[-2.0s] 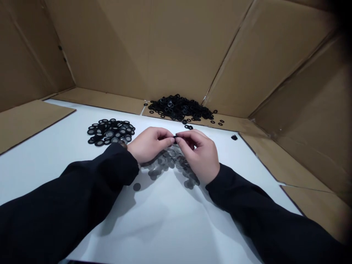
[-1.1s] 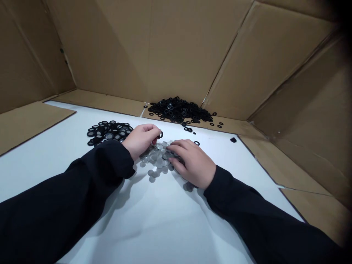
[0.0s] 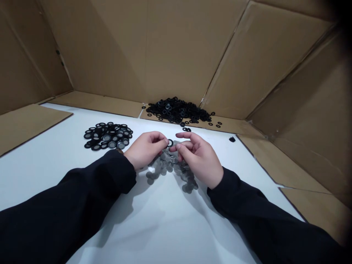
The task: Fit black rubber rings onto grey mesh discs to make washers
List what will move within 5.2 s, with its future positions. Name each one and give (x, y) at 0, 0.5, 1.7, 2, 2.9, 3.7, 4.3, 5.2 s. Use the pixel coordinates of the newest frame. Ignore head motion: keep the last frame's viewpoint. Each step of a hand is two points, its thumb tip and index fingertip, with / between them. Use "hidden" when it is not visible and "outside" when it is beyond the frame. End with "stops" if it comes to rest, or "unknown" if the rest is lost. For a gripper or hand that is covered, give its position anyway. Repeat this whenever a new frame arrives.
left hand: (173, 140)/(169, 146) (175, 146)/(176, 152) (176, 148)/(173, 150) (175, 149)/(173, 149) (177, 140)/(175, 147) (178, 140)/(176, 147) (178, 142)/(174, 148) (179, 146)/(174, 147)
right hand: (177, 145)/(175, 137) (172, 149)/(173, 142) (172, 149)/(175, 149) stops

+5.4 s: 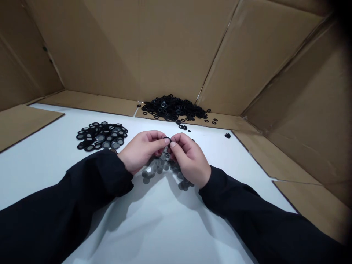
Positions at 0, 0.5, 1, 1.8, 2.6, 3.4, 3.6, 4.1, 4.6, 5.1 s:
left hand: (173, 141)/(168, 144) (173, 142)/(168, 147) (171, 141)/(168, 145) (169, 145)/(168, 149) (171, 145)/(171, 151) (168, 146)/(168, 146) (171, 145)/(168, 148) (167, 146)/(168, 146) (171, 151)/(170, 142) (168, 147)/(168, 141)
right hand: (172, 143)/(171, 147) (169, 144)/(170, 149) (168, 142)/(171, 148) (167, 142)/(170, 146) (171, 144)/(174, 150) (167, 146)/(170, 151) (170, 143)/(172, 148) (172, 139)/(170, 143) (171, 141)/(173, 141) (176, 135)/(176, 134)

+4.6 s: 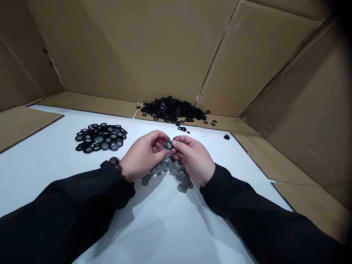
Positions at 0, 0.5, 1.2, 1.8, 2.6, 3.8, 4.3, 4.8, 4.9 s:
left hand: (172, 151)/(170, 143) (169, 148)/(169, 142) (172, 148)/(171, 140) (172, 148)/(174, 141) (171, 148)/(168, 145) (171, 141)/(167, 145) stops
right hand: (171, 141)/(174, 142) (176, 136)/(176, 135) (170, 141)/(171, 139) (168, 145)/(174, 141) (168, 144)/(170, 147) (169, 143)/(170, 147) (171, 143)/(171, 149) (170, 142)/(170, 146) (169, 143)/(170, 145)

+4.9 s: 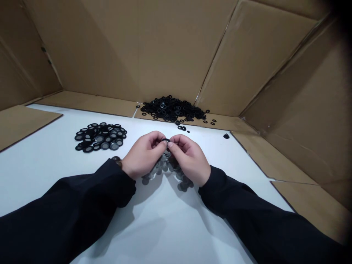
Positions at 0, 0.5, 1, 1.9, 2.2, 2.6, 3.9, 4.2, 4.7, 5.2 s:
black rubber ring: (167, 142) (167, 144) (167, 142) (168, 146) (168, 144) (166, 144) (140, 132) hidden hidden hidden
grey mesh disc: (167, 142) (167, 145) (167, 143) (168, 146) (168, 144) (166, 144) (140, 132) hidden hidden hidden
black rubber ring: hidden (191, 142) (191, 142) hidden hidden hidden hidden (189, 142) (168, 146) (164, 148)
left hand: (169, 142)/(167, 145) (169, 144)/(167, 150) (171, 143)/(168, 147) (171, 146)/(168, 151) (171, 145)/(168, 150) (171, 144)/(168, 148) (143, 132)/(144, 129) (123, 129)/(124, 133) (166, 149)/(168, 137) (165, 154)/(166, 148)
right hand: (169, 143)/(169, 146) (169, 145)/(170, 151) (170, 146)/(169, 152) (170, 147)/(171, 151) (171, 146)/(173, 151) (169, 152)/(170, 141) (188, 141)/(186, 137) (188, 144)/(187, 143) (169, 145)/(166, 146) (172, 155)/(172, 153)

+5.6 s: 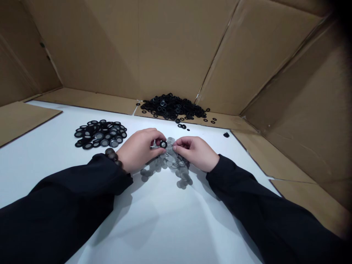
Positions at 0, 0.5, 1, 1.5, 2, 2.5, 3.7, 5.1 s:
black rubber ring: (163, 144) (163, 146) (166, 145) (167, 146) (166, 144) (166, 142) (168, 140) (168, 137)
grey mesh disc: (174, 146) (175, 146) (168, 145) (167, 146) (167, 145) (166, 143) (168, 140) (168, 138)
left hand: (165, 149)/(166, 144) (166, 151)/(166, 146) (170, 150)/(170, 145) (170, 151)/(172, 145) (169, 146)/(178, 145) (169, 144)/(167, 145) (170, 142)/(167, 146) (173, 136)/(170, 141)
right hand: (173, 149)/(173, 152) (173, 146)/(175, 148) (168, 145)/(176, 142) (167, 147)/(175, 143) (168, 144)/(175, 146) (167, 144)/(170, 144) (168, 140)/(170, 147) (172, 138)/(172, 143)

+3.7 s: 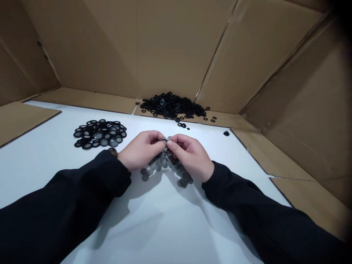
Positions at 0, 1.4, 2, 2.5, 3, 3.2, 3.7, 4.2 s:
black rubber ring: (167, 142) (167, 139) (168, 138) (169, 143) (168, 143) (168, 140) (170, 146) (170, 148)
left hand: (169, 144)/(166, 148) (172, 138)/(169, 143) (172, 137)/(169, 142) (170, 143)/(169, 148) (171, 143)/(168, 148) (170, 139)/(168, 145) (173, 146)/(170, 151) (174, 150)/(166, 154)
right hand: (167, 142)/(169, 149) (170, 140)/(170, 145) (171, 140)/(172, 145) (170, 147)/(174, 152) (170, 145)/(172, 149) (169, 145)/(173, 150) (168, 154)/(170, 142) (168, 157)/(168, 142)

